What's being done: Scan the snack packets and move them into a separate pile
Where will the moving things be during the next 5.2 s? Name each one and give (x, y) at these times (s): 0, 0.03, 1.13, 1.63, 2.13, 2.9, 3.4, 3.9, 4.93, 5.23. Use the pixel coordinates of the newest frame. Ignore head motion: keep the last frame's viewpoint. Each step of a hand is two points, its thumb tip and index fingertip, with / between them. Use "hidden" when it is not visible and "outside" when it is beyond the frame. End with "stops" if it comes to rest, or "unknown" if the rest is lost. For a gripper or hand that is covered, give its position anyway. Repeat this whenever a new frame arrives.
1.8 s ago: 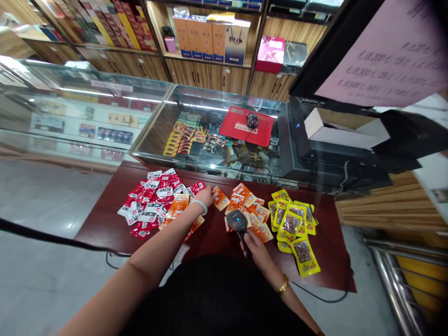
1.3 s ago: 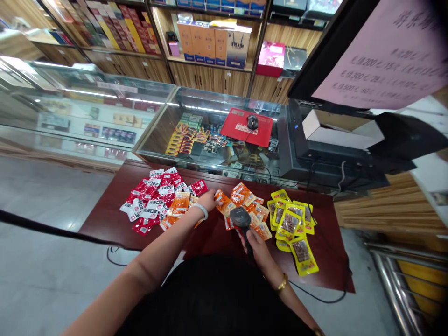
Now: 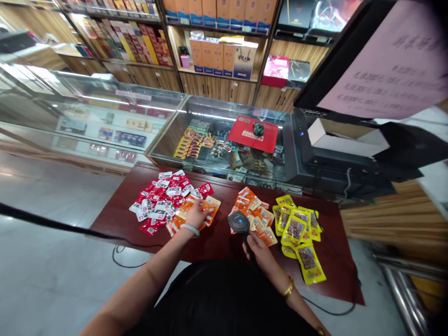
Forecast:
orange snack packet: hidden hidden (189, 206) (218, 204) (239, 209) hidden hidden hidden hidden hidden
left hand: (209, 209)/(203, 204) (213, 210)/(208, 205) (189, 211)/(180, 209) (211, 204)/(212, 208) (234, 209)/(235, 208) (185, 226)/(178, 219) unknown

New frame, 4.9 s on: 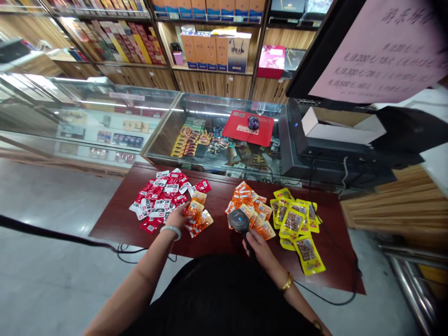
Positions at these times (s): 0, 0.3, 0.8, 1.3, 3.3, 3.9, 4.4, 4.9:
handheld barcode scanner: (239, 223) (236, 223) (241, 221) (230, 223) (253, 219) (253, 223) (214, 222) (219, 202)
orange snack packet: (194, 211) (199, 207) (231, 212) hidden hidden hidden hidden hidden
orange snack packet: (203, 221) (203, 221) (203, 221) (200, 224) (246, 211) hidden hidden hidden
red and white snack packet: (202, 188) (202, 188) (202, 188) (202, 188) (202, 188) (202, 189) (203, 192) (212, 193)
left hand: (189, 218)/(187, 204) (195, 217)/(195, 214) (228, 219)/(228, 216) (197, 231)/(194, 222) (233, 220)/(228, 214) (199, 196)/(196, 188) (200, 197)/(198, 193) (213, 199)/(208, 194)
right hand: (246, 233)/(243, 235) (243, 233)/(241, 235) (248, 231)/(245, 234) (238, 233)/(235, 234) (262, 229)/(255, 230) (259, 237)/(256, 240) (217, 234)/(217, 234) (222, 211)/(222, 217)

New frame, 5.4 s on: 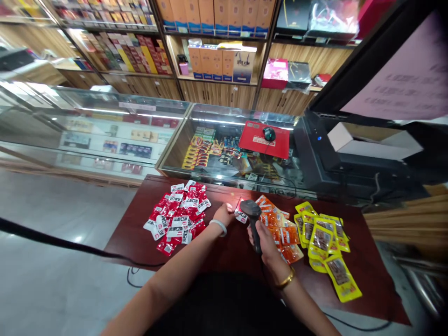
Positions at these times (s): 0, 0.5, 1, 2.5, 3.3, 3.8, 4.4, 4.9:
handheld barcode scanner: (251, 212) (237, 222) (241, 219) (244, 222) (239, 227) (236, 231) (240, 230) (240, 230)
red and white snack packet: hidden hidden (223, 205) (232, 221) hidden hidden hidden hidden
red and white snack packet: hidden hidden hidden (215, 216) (218, 227) (224, 221) hidden hidden
red and white snack packet: hidden hidden hidden hidden (199, 203) (199, 203) (201, 205) (218, 206)
left hand: (236, 215)/(231, 209) (196, 201)/(184, 199) (215, 210)/(212, 210) (217, 215)/(206, 208) (212, 217)/(211, 221) (223, 212)/(221, 218) (208, 204)/(197, 201) (218, 205)/(212, 204)
right hand: (257, 222)/(253, 230) (243, 232)/(243, 241) (249, 230)/(246, 238) (250, 234)/(248, 242) (246, 237)/(245, 246) (245, 241)/(240, 243) (248, 242)/(244, 246) (249, 241)/(243, 240)

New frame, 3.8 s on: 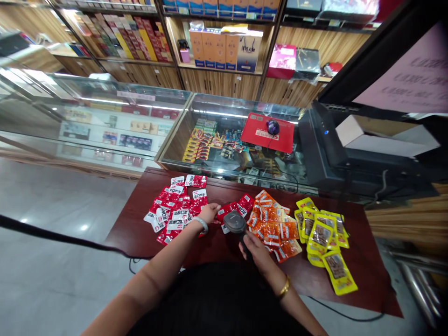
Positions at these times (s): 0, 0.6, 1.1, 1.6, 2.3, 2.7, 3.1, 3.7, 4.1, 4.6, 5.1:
handheld barcode scanner: (235, 225) (240, 224) (240, 224) (247, 222) (242, 222) (243, 219) (245, 219) (233, 226) (238, 226) (247, 226) (240, 225)
red and white snack packet: (199, 197) (201, 198) (218, 199) (245, 201) hidden hidden hidden hidden hidden hidden hidden
red and white snack packet: (196, 181) (196, 181) (196, 181) (196, 181) (211, 198) (224, 202) (231, 204) hidden hidden hidden hidden
red and white snack packet: hidden hidden hidden hidden hidden hidden hidden (197, 211) (219, 212) (237, 212) hidden
left hand: (223, 206)/(220, 212) (208, 197)/(197, 194) (218, 198)/(212, 197) (236, 197)/(231, 195) (212, 199)/(209, 189) (224, 208)/(218, 198) (232, 212)/(229, 202) (198, 216)/(193, 206) (217, 214)/(213, 207) (234, 215)/(233, 204) (206, 208)/(199, 203)
right hand: (244, 236)/(239, 237) (247, 236)/(243, 240) (248, 236)/(242, 234) (254, 235)/(251, 240) (250, 233)/(248, 240) (250, 231)/(247, 237) (253, 232)/(249, 236) (241, 237)/(237, 235) (245, 238)/(240, 235) (252, 238)/(248, 236) (247, 238)/(242, 238)

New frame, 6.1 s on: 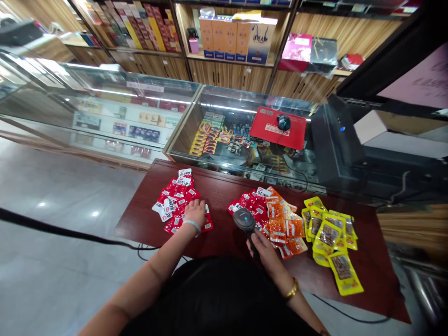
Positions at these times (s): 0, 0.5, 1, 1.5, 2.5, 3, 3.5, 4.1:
handheld barcode scanner: (244, 221) (245, 225) (246, 225) (231, 224) (233, 228) (226, 229) (233, 232) (227, 231)
red and white snack packet: (204, 211) (221, 210) (240, 206) hidden hidden hidden hidden hidden
red and white snack packet: hidden hidden hidden (202, 209) (235, 208) hidden hidden hidden
red and white snack packet: hidden hidden hidden hidden (193, 220) (194, 220) (221, 208) (240, 212)
left hand: (208, 219)/(206, 205) (220, 209)/(214, 202) (236, 208)/(232, 199) (200, 208)/(198, 200) (230, 210)/(229, 204) (197, 222)/(194, 214) (223, 197)/(220, 198) (197, 214)/(191, 209)
right hand: (252, 234)/(248, 236) (253, 238)/(248, 233) (253, 237)/(248, 232) (239, 236)/(235, 230) (240, 240)/(236, 233) (234, 241)/(231, 235) (241, 244)/(236, 236) (234, 242)/(231, 236)

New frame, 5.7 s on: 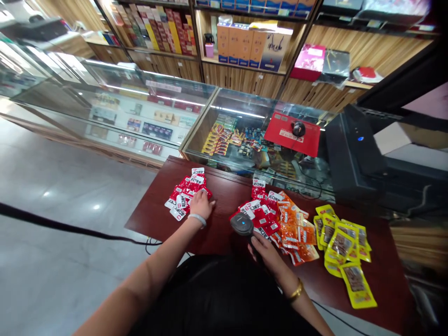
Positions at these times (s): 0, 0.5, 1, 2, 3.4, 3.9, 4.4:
handheld barcode scanner: (242, 226) (241, 226) (241, 222) (238, 222) (233, 205) (229, 206) (231, 209)
red and white snack packet: hidden (214, 204) (224, 210) hidden hidden hidden hidden
left hand: (215, 202)/(209, 192) (214, 212)/(209, 198) (223, 220)/(217, 207) (196, 193)/(182, 193) (202, 183)/(199, 175) (204, 184)/(200, 181) unknown
right hand: (251, 237)/(246, 231) (250, 238)/(244, 233) (248, 233)/(243, 228) (246, 233)/(241, 232) (241, 216)/(237, 216) stops

